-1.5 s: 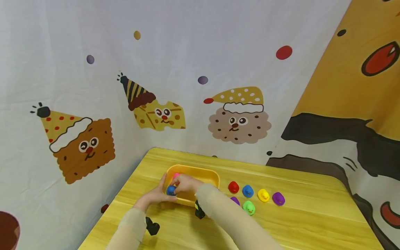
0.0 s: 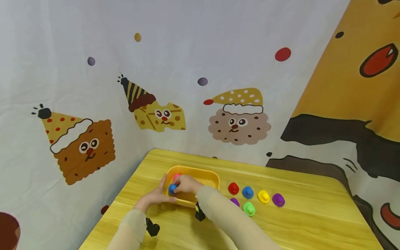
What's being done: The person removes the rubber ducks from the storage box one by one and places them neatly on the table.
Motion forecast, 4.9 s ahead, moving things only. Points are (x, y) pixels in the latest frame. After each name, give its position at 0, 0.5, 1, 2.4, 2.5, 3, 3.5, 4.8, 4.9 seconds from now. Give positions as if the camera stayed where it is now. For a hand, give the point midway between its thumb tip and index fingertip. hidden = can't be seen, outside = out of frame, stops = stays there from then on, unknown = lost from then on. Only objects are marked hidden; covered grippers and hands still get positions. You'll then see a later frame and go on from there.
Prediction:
blue rubber duck: (173, 189) (183, 187) (192, 188) (221, 186) (223, 187) (239, 191) (254, 198) (267, 214) (267, 214)
right hand: (174, 190) (184, 188) (193, 188) (222, 187) (225, 187) (241, 191) (255, 198) (269, 214) (269, 214)

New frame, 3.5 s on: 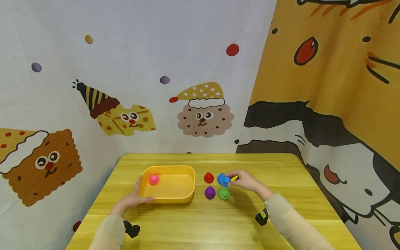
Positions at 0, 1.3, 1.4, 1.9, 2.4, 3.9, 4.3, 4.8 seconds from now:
blue rubber duck: (226, 181) (239, 194) stops
right hand: (227, 182) (241, 193) (241, 194) (240, 194) (240, 194) (207, 174) (188, 170) (171, 172)

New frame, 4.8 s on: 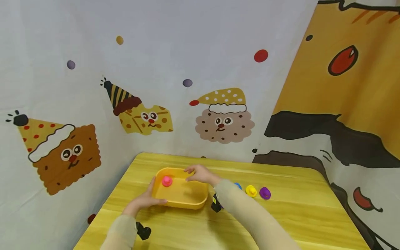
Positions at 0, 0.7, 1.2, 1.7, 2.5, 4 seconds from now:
pink rubber duck: (167, 181) (167, 181) (167, 181) (168, 185) (168, 187) (176, 186)
right hand: (185, 176) (168, 181) (167, 184) (169, 187) (168, 190) (177, 189)

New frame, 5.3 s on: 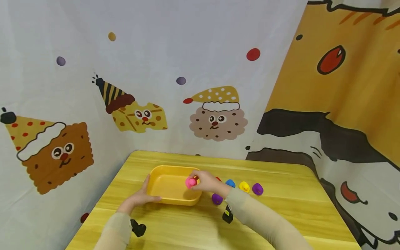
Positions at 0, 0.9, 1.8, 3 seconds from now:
pink rubber duck: (191, 183) (215, 182) (236, 185) (260, 199)
right hand: (191, 186) (215, 186) (238, 188) (260, 202)

